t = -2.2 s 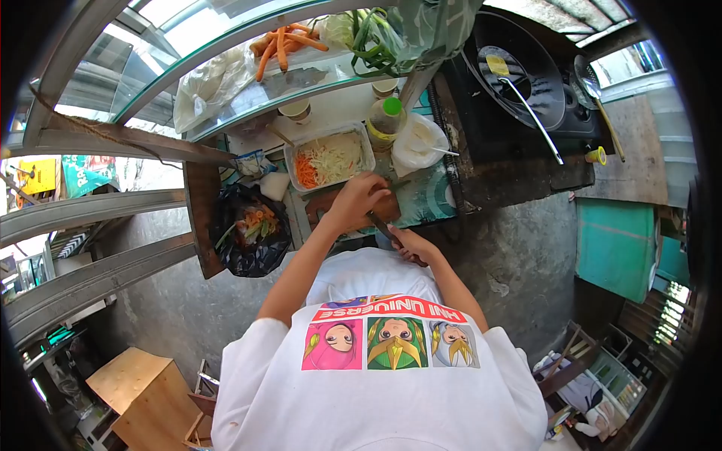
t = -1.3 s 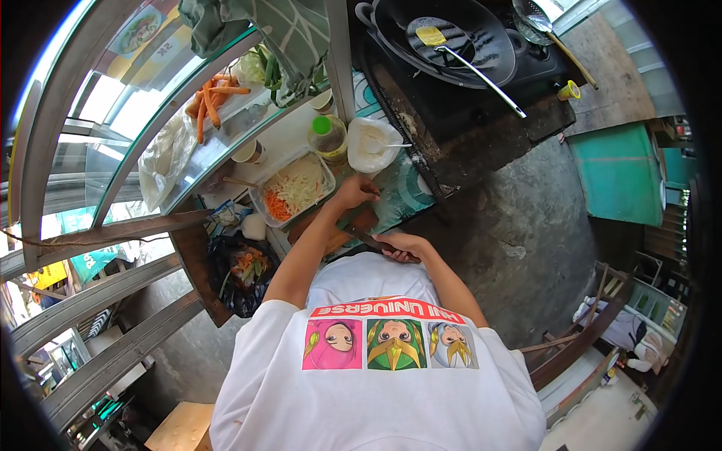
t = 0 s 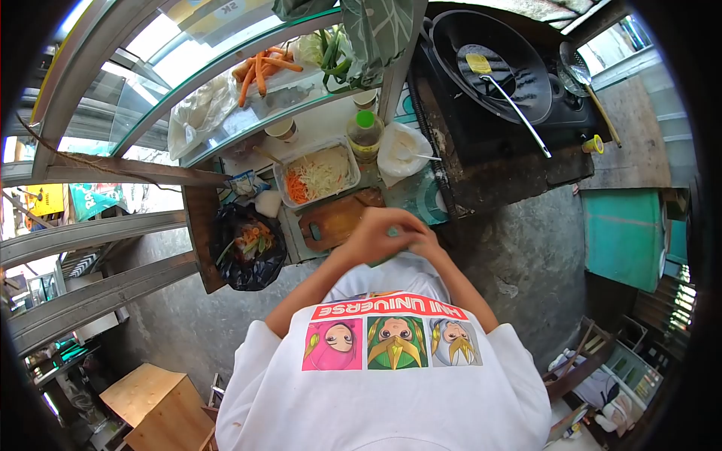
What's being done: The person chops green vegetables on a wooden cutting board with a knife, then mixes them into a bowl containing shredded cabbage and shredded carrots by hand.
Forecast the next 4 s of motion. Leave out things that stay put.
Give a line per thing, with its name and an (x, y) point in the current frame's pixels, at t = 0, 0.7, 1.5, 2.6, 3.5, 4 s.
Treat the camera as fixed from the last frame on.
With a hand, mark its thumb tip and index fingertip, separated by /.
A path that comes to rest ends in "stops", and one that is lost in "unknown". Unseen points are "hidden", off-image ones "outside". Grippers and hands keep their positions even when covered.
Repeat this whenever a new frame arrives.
kitchen knife: hidden (407, 196) (400, 220) (383, 228) (373, 234) (367, 232)
green onion leaves: (393, 231) (367, 213) (343, 208) (353, 208) stops
left hand: (419, 240)/(420, 231) (344, 200)/(344, 203) (334, 229)/(323, 231) (347, 222)/(345, 216) (340, 220)/(334, 217) (341, 221)/(341, 216)
right hand: (398, 226)/(404, 235) (405, 215)/(408, 227) (402, 225)/(407, 234) (395, 233)/(403, 240) (380, 238)/(388, 246) (377, 240)/(387, 248)

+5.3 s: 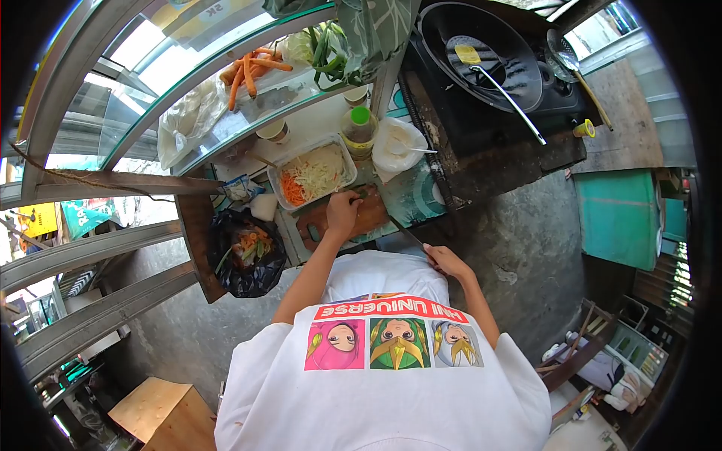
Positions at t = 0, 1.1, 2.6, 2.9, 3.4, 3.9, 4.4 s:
kitchen knife: (411, 236) (381, 230) (378, 235) (374, 227) stops
green onion leaves: (358, 196) (353, 214) (363, 218) stops
left hand: (361, 201)/(356, 196) (355, 220)/(354, 215) (359, 227)/(360, 225) stops
right hand: (424, 245)/(435, 263) (384, 235)/(389, 245) (387, 244)/(397, 256) (382, 237)/(391, 248) (384, 242)/(393, 253) stops

